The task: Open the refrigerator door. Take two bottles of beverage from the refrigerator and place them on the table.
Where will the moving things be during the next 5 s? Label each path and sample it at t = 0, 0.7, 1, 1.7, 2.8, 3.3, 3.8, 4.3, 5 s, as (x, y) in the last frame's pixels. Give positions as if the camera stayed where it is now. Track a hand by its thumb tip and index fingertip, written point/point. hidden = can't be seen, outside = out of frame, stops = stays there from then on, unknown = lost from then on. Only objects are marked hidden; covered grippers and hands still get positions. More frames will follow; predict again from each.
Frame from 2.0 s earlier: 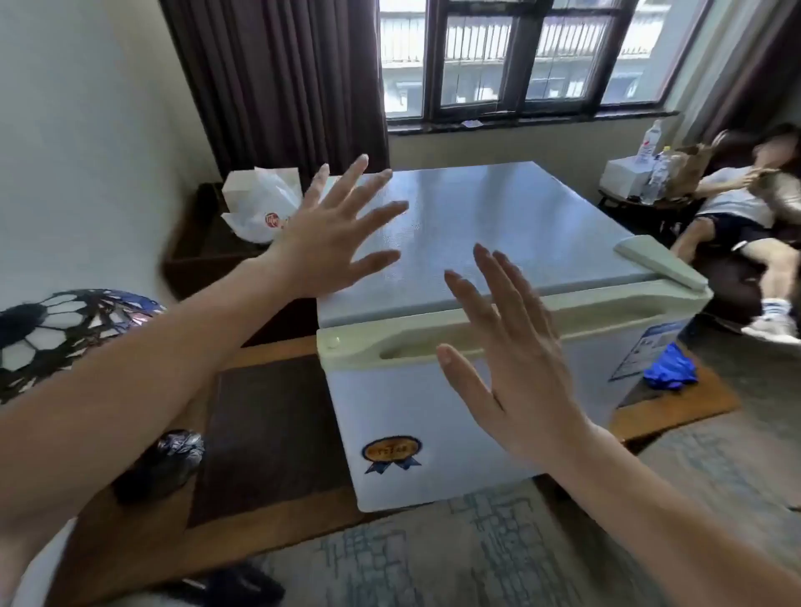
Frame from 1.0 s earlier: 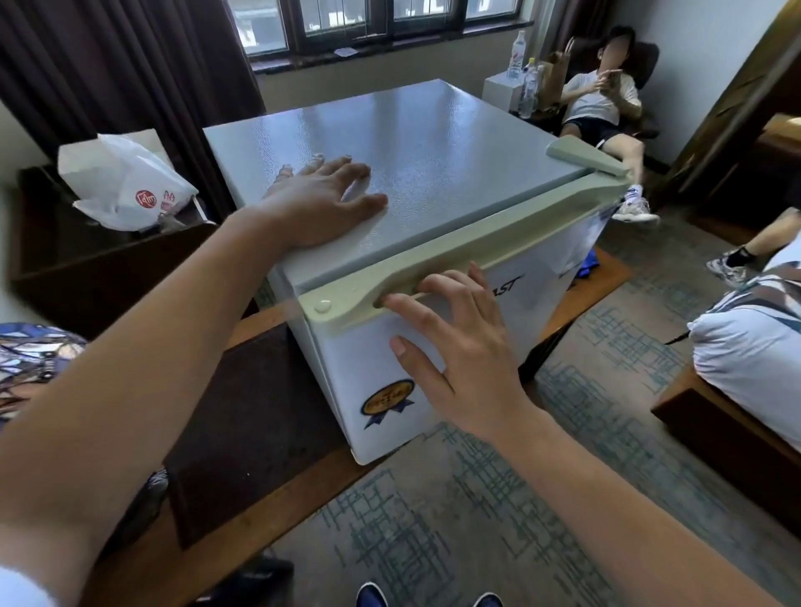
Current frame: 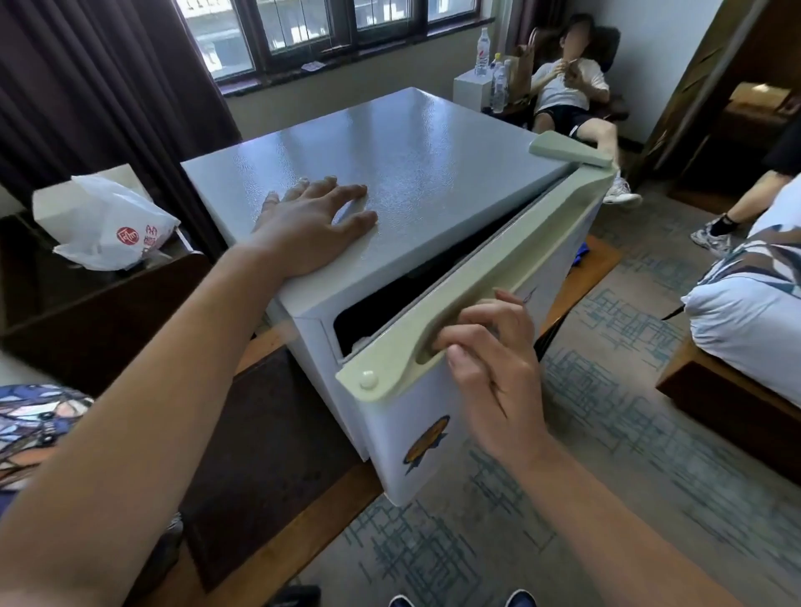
white refrigerator door: (488, 319) (480, 366) (488, 375) (583, 423) (701, 373) (721, 338) (705, 332) (622, 322) (622, 322)
left hand: (370, 212)/(360, 185) (369, 212)/(356, 185) (369, 212)/(356, 184) (366, 208)/(354, 179) (400, 215)/(388, 189) (401, 218)/(391, 193) (399, 217)/(390, 198) (421, 329)/(387, 247) (470, 443)/(424, 409)
right hand: (462, 336)/(446, 342) (444, 328)/(451, 302) (439, 376)/(465, 295) (555, 410)/(651, 320) (736, 321)/outside (782, 291)/outside (782, 285)/outside (567, 337)/(606, 272) (587, 385)/(595, 321)

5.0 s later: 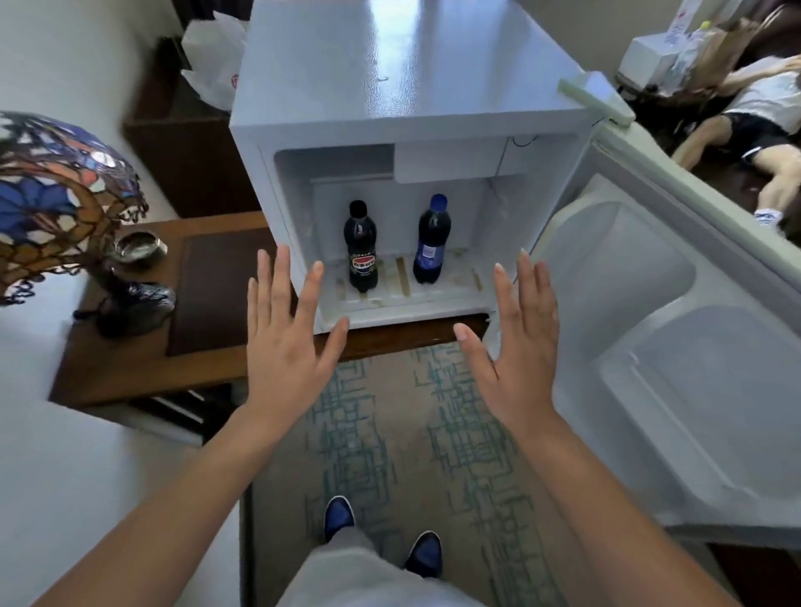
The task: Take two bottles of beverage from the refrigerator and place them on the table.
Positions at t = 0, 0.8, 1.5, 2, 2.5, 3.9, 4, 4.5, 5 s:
black-capped cola bottle: (360, 248) (360, 248) (360, 248) (356, 246) (351, 258) (366, 301) (371, 310) (301, 372) (166, 410)
blue-capped cola bottle: (432, 240) (432, 240) (432, 240) (433, 240) (432, 251) (471, 304) (479, 313) (427, 373) (296, 403)
left hand: (340, 313)/(311, 262) (377, 266)/(345, 221) (382, 240)/(333, 205) (376, 247)/(346, 221) (373, 262)/(342, 235) (391, 307)/(355, 254) (397, 318)/(360, 265) (326, 386)/(289, 329) (184, 420)/(131, 367)
right hand: (464, 318)/(504, 266) (430, 248)/(472, 217) (419, 227)/(458, 208) (420, 236)/(447, 216) (419, 256)/(438, 230) (458, 321)/(486, 260) (467, 331)/(492, 269) (414, 394)/(435, 325) (274, 434)/(286, 360)

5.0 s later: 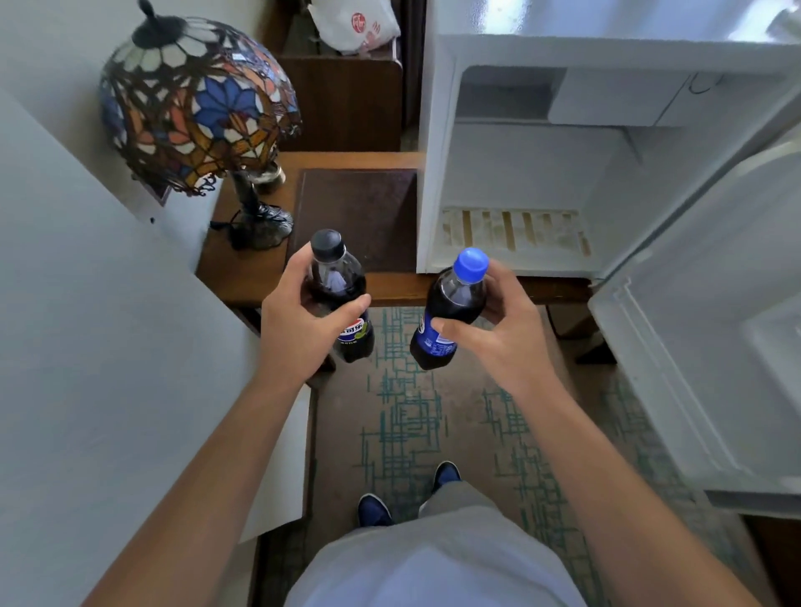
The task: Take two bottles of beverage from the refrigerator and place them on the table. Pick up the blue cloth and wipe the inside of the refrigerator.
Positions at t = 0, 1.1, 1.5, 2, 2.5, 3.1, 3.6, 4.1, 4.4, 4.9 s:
black-capped cola bottle: (340, 294) (315, 238) (317, 222) (321, 232) stops
blue-capped cola bottle: (449, 309) (385, 239) (372, 230) (372, 237) stops
left hand: (366, 300)/(330, 247) (335, 244)/(312, 209) (331, 225)/(317, 193) (332, 232)/(321, 203) (333, 235)/(319, 204) (337, 229)/(303, 191) (342, 209)/(320, 174) (378, 183)/(336, 112) (382, 214)/(349, 148) (397, 280)/(372, 190)
right hand: (436, 328)/(463, 262) (373, 246)/(380, 204) (356, 231)/(368, 197) (357, 235)/(368, 204) (356, 230)/(365, 202) (368, 206)/(377, 182) (400, 202)/(401, 168) (461, 186)/(469, 143) (473, 223)/(488, 174) (598, 338)/(644, 256)

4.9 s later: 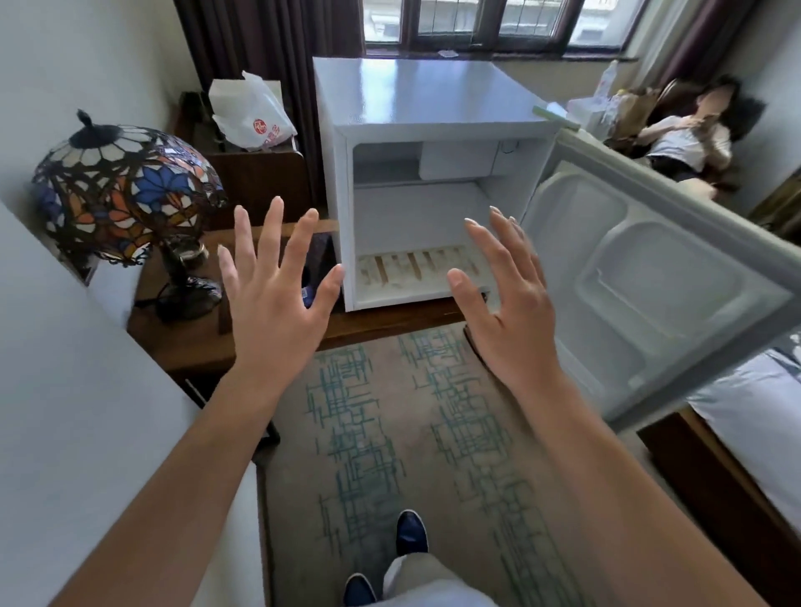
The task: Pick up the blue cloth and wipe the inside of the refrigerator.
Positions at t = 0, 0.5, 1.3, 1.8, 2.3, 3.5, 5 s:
left hand: (335, 264)/(308, 211) (486, 297)/(472, 225) outside outside outside (773, 208)/(743, 192) (573, 223)/(553, 217)
right hand: (457, 265)/(470, 220) (686, 348)/(705, 277) outside outside outside outside (604, 223)/(600, 217)

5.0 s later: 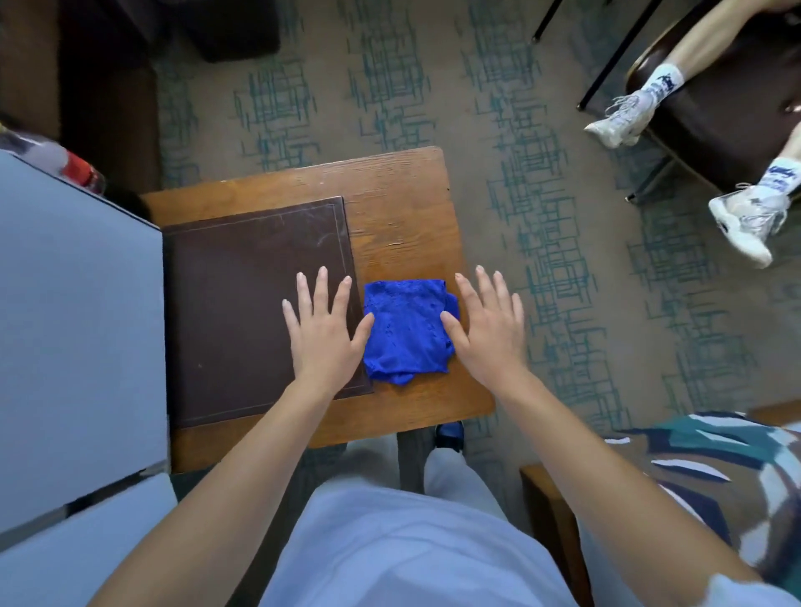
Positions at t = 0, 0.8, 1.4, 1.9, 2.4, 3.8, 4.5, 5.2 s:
blue cloth: (408, 329) (401, 328) (411, 356) (457, 394) (507, 509) outside hidden hidden
left hand: (367, 313)/(342, 280) (376, 323)/(373, 286) (386, 324)/(387, 320) (416, 385)/(420, 378) (444, 500)/(448, 489) unknown
right hand: (448, 313)/(463, 277) (423, 321)/(428, 279) (441, 343)/(439, 333) (490, 394)/(490, 386) (544, 454)/(543, 435) outside unknown

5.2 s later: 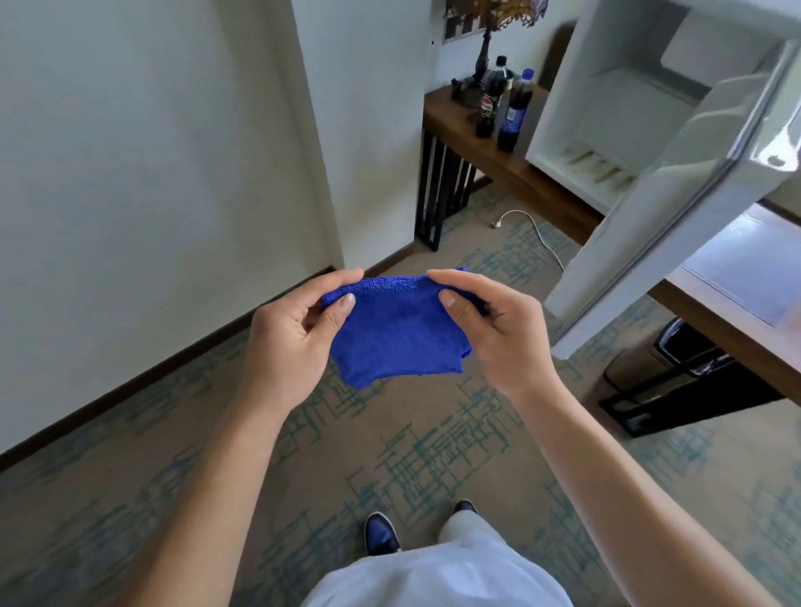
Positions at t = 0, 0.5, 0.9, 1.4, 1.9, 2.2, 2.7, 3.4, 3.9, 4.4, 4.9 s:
blue cloth: (398, 328) (359, 260) (391, 176) (458, 147) (485, 108) (512, 103) (571, 100) (571, 87) (573, 124) (581, 161) (580, 176)
left hand: (349, 296)/(360, 270) (313, 234)/(322, 218) (353, 156)/(364, 137) (435, 123)/(449, 103) (474, 87)/(487, 77) (505, 86)/(519, 76) (563, 87)/(576, 76) (569, 76)/(583, 67) (567, 106)/(579, 99) (583, 137)/(590, 140) (583, 151)/(589, 158)
right hand: (449, 297)/(434, 277) (401, 232)/(388, 217) (427, 162)/(420, 143) (493, 142)/(494, 128) (522, 111)/(526, 92) (546, 106)/(553, 88) (602, 106)/(609, 88) (596, 96)/(603, 77) (602, 124)/(607, 114) (609, 159)/(611, 156) (591, 176)/(615, 173)

